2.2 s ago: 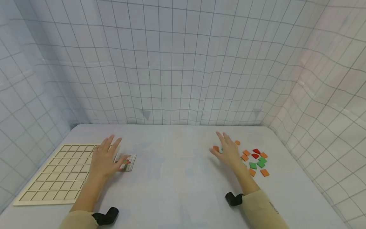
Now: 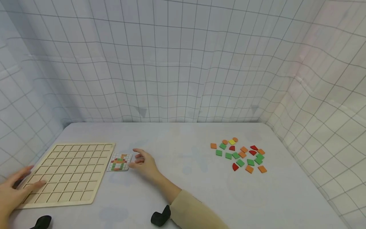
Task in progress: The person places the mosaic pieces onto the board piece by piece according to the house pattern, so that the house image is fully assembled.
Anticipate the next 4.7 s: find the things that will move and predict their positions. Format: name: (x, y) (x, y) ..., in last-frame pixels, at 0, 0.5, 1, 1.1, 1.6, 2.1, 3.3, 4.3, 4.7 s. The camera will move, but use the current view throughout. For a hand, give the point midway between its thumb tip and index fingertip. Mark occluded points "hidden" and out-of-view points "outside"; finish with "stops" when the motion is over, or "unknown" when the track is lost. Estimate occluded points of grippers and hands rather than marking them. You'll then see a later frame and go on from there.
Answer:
wooden grid board: (65, 174) (65, 174) (67, 174) (67, 174) (74, 174) (91, 173) (126, 172) (152, 170) (159, 170)
house pattern card: (120, 162) (120, 163) (119, 162) (120, 163) (130, 162) (146, 160) (174, 159) (195, 156) (200, 156)
right hand: (125, 156) (121, 160) (121, 163) (121, 163) (131, 162) (147, 161) (175, 159) (194, 157) (200, 157)

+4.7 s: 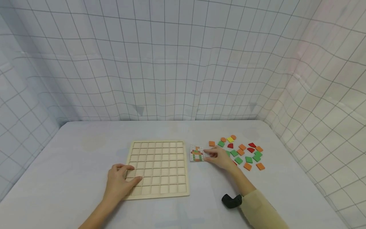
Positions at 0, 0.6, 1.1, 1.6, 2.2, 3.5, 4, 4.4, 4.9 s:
orange round piece: (223, 139) (223, 139) (223, 139) (223, 139) (223, 139) (223, 139) (223, 139) (223, 139) (218, 133)
left hand: (132, 173) (139, 173) (140, 173) (138, 173) (129, 173) (129, 181) stops
right hand: (198, 155) (202, 155) (204, 156) (204, 156) (206, 151) (219, 138) (218, 139) (219, 139) (212, 133)

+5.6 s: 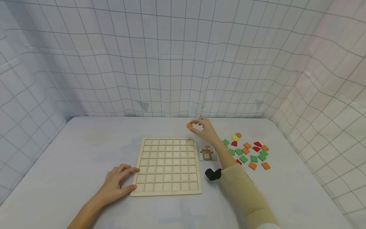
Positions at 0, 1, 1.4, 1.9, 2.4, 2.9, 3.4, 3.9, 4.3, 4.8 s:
orange round piece: (189, 126) (170, 139) stops
right hand: (184, 126) (164, 140) (163, 142) (163, 142) (165, 136) (189, 123) (221, 123) (233, 132) (234, 135) (233, 135)

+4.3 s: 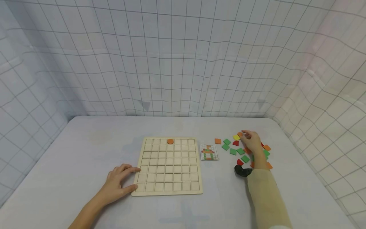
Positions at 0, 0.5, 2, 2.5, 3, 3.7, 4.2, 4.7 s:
orange round piece: (240, 134) (240, 134) (186, 135) (179, 140) stops
right hand: (236, 134) (235, 134) (180, 136) (172, 141) (172, 141) (171, 141) (180, 130) (207, 128)

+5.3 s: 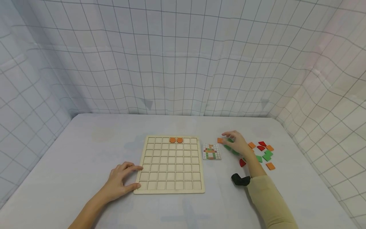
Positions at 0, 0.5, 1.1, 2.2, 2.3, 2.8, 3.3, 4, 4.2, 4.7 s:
orange square piece: (220, 141) (220, 140) (221, 139) (185, 137) (183, 138) (176, 142) (173, 145) stops
right hand: (216, 138) (215, 141) (215, 139) (181, 139) (179, 139) (171, 143) (168, 145) (167, 146) (167, 147) (171, 141)

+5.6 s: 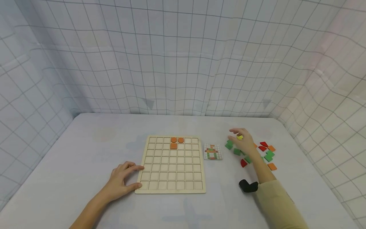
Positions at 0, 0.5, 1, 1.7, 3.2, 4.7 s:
red quarter-circle piece: (240, 143) (240, 143) (240, 143) (237, 139) (163, 148) (158, 152)
right hand: (223, 134) (234, 142) (235, 143) (232, 139) (159, 149) (153, 152)

